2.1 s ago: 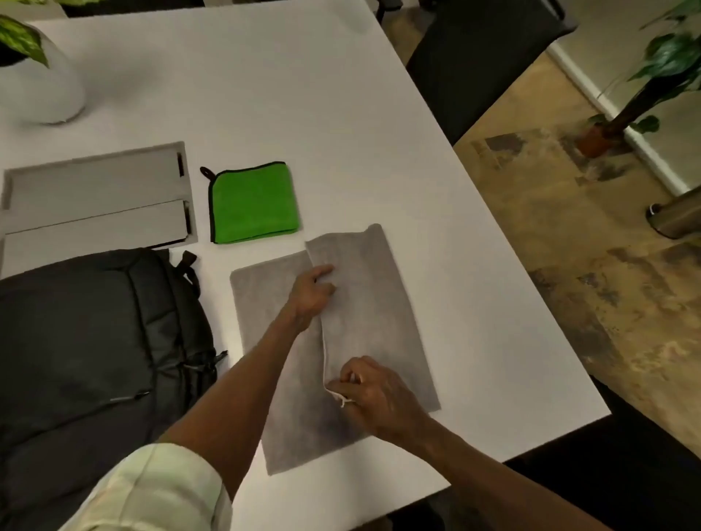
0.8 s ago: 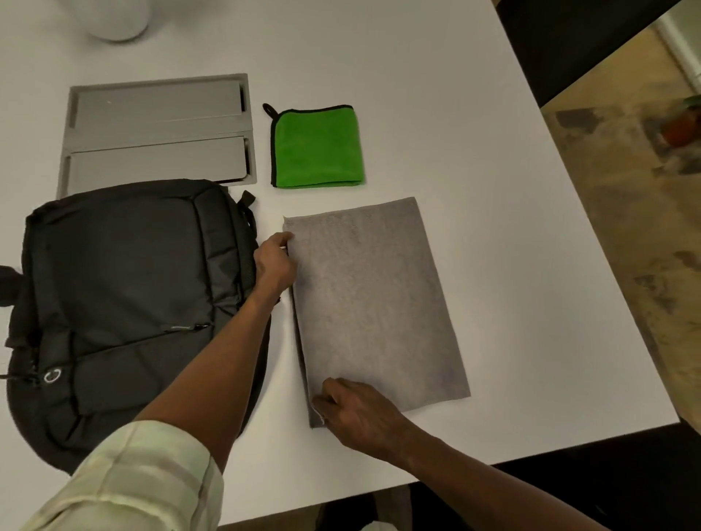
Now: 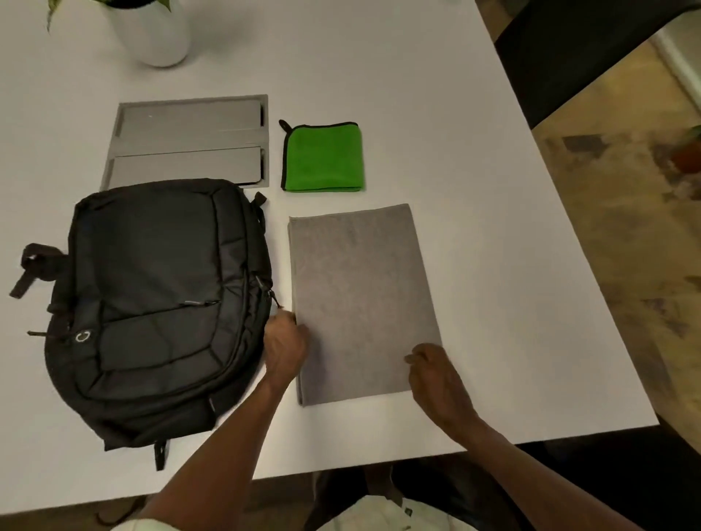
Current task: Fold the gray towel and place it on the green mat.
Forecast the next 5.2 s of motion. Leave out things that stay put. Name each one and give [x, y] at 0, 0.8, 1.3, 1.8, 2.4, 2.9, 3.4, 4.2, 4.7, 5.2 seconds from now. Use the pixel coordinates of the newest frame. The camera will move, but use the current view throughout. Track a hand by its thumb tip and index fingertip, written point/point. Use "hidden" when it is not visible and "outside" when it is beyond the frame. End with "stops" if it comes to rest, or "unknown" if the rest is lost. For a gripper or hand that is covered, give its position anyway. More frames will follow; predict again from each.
gray towel: [359, 303] [364, 304] [367, 306] [369, 308] [376, 313] [383, 316] [410, 330] stops
left hand: [296, 330]/[296, 329] [298, 338]/[300, 354] [303, 344]/[299, 352] [310, 357]/[303, 370] [323, 388]/[306, 380] [328, 410]/[331, 390] [338, 397]/[344, 395] [338, 293]/[341, 299] [334, 289]/[332, 300] [396, 330]/[381, 303]
right hand: [419, 368]/[410, 362] [435, 361]/[445, 373] [438, 361]/[446, 369] [441, 374]/[455, 378] [462, 365]/[453, 368] [471, 369]/[462, 359] [507, 371]/[512, 375] [471, 289]/[466, 293] [465, 286]/[467, 291] [428, 345]/[429, 308]

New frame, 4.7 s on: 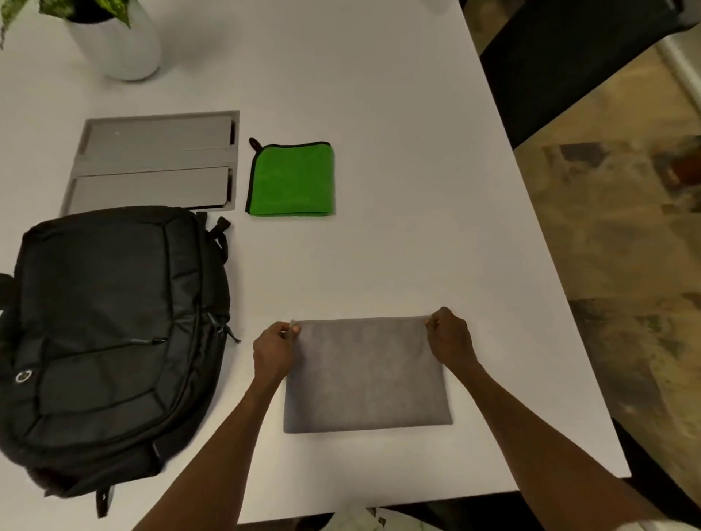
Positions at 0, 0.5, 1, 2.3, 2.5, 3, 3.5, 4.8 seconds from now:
gray towel: [366, 373] [366, 374] [367, 374] [399, 358] [388, 358] [362, 360] [359, 359] [357, 367]
left hand: [293, 323]/[293, 333] [353, 372]/[341, 340] [365, 402]/[335, 350] [342, 410]/[323, 398] [345, 406]/[324, 401] [335, 412]/[337, 409] [340, 398]/[327, 390] [329, 374]/[326, 355]
right hand: [432, 321]/[435, 325] [388, 388]/[392, 346] [409, 412]/[419, 361] [471, 376]/[476, 386] [436, 369]/[444, 371] [339, 407]/[345, 413] [353, 414]/[351, 404] [361, 372]/[368, 361]

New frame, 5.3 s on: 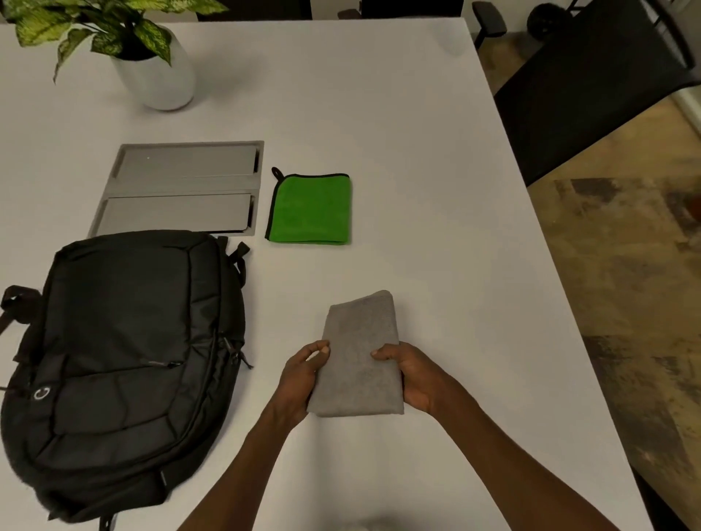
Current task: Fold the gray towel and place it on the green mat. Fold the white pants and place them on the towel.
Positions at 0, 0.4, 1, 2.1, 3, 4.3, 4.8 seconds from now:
gray towel: [358, 356] [334, 282] [308, 193] [307, 203] stops
left hand: [329, 351]/[334, 348] [302, 293]/[308, 263] [283, 204]/[283, 177] [291, 251]/[286, 234] [293, 371]/[258, 333] outside outside
right hand: [367, 359]/[358, 347] [352, 290]/[357, 274] [326, 201]/[342, 189] [356, 265]/[362, 247] [372, 377]/[390, 331] outside outside

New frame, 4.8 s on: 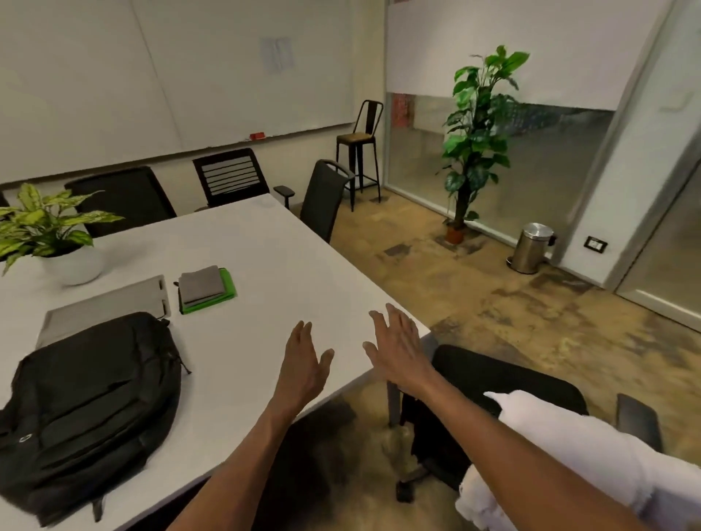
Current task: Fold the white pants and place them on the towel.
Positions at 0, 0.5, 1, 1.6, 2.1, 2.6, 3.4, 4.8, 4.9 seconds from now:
white garment (pants): [575, 465] [575, 465] [575, 465] [576, 475] [577, 477] [558, 430] [320, 341] [249, 207] [254, 201]
left hand: [329, 348]/[306, 323] [434, 353]/[412, 330] [512, 387]/[487, 395] [553, 414]/[494, 408] [546, 406]/[536, 405] [521, 331]/[539, 354] [331, 296]/[350, 285] [221, 138]/[209, 132] [225, 136]/[212, 132]
right hand: [365, 339]/[374, 308] [471, 361]/[484, 334] [552, 386]/[565, 391] [565, 407]/[592, 425] [572, 390]/[580, 416] [548, 371]/[533, 353] [364, 276]/[391, 254] [249, 117]/[249, 109] [248, 116]/[249, 111]

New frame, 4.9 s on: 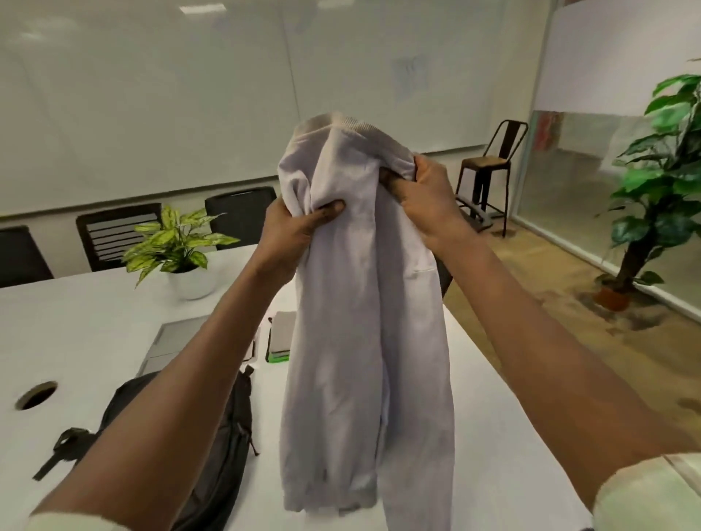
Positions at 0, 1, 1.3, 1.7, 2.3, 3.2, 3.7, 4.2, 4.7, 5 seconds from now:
white garment (pants): [367, 317] [369, 316] [355, 320] [346, 318] [326, 298] [333, 272] [369, 296] [366, 301] [365, 354] [376, 390]
left hand: [341, 205]/[325, 193] [316, 243]/[325, 240] [335, 240]/[338, 231] [304, 225]/[323, 238] [307, 197]/[307, 200] [317, 166]/[316, 160] [341, 331]/[334, 337] [300, 312]/[303, 327] [286, 330]/[276, 349] [303, 352]/[302, 356]
right hand: [380, 174]/[381, 164] [385, 247]/[376, 244] [342, 251]/[336, 249] [336, 238]/[333, 229] [333, 245]/[332, 221] [311, 175]/[332, 166] [350, 176]/[354, 166] [373, 202]/[366, 197] [402, 270]/[399, 260] [423, 341]/[424, 338]

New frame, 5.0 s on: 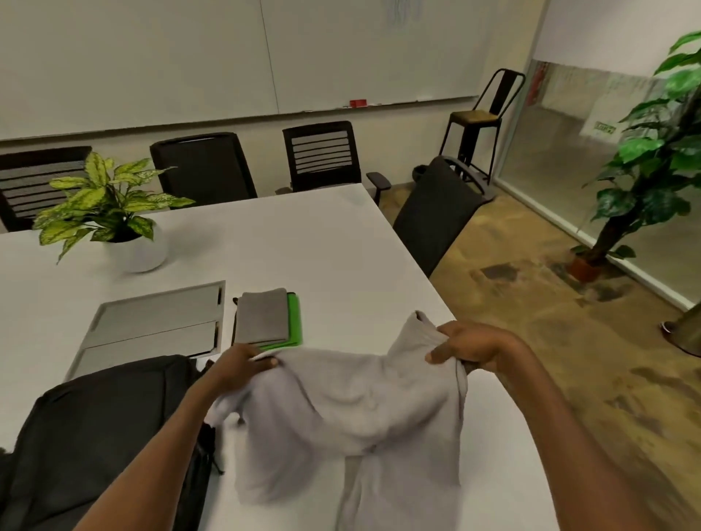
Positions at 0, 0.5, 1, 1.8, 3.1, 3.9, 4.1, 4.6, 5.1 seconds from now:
white garment (pants): [367, 416] [389, 386] [375, 385] [381, 403] [372, 405] [371, 403] [371, 405] stops
left hand: [276, 364]/[274, 368] [303, 344]/[288, 332] [278, 417]/[247, 417] [243, 400]/[249, 394] [228, 421]/[226, 422] [234, 470]/[221, 439] [232, 465]/[218, 448] [219, 421]/[211, 416] [222, 400]/[228, 388]
right hand: [429, 362]/[428, 353] [442, 345]/[469, 328] [380, 429]/[380, 417] [419, 494]/[407, 480] [365, 470]/[353, 434] [340, 492]/[335, 440] [339, 494]/[335, 441] [326, 507]/[315, 451] [322, 526]/[315, 451]

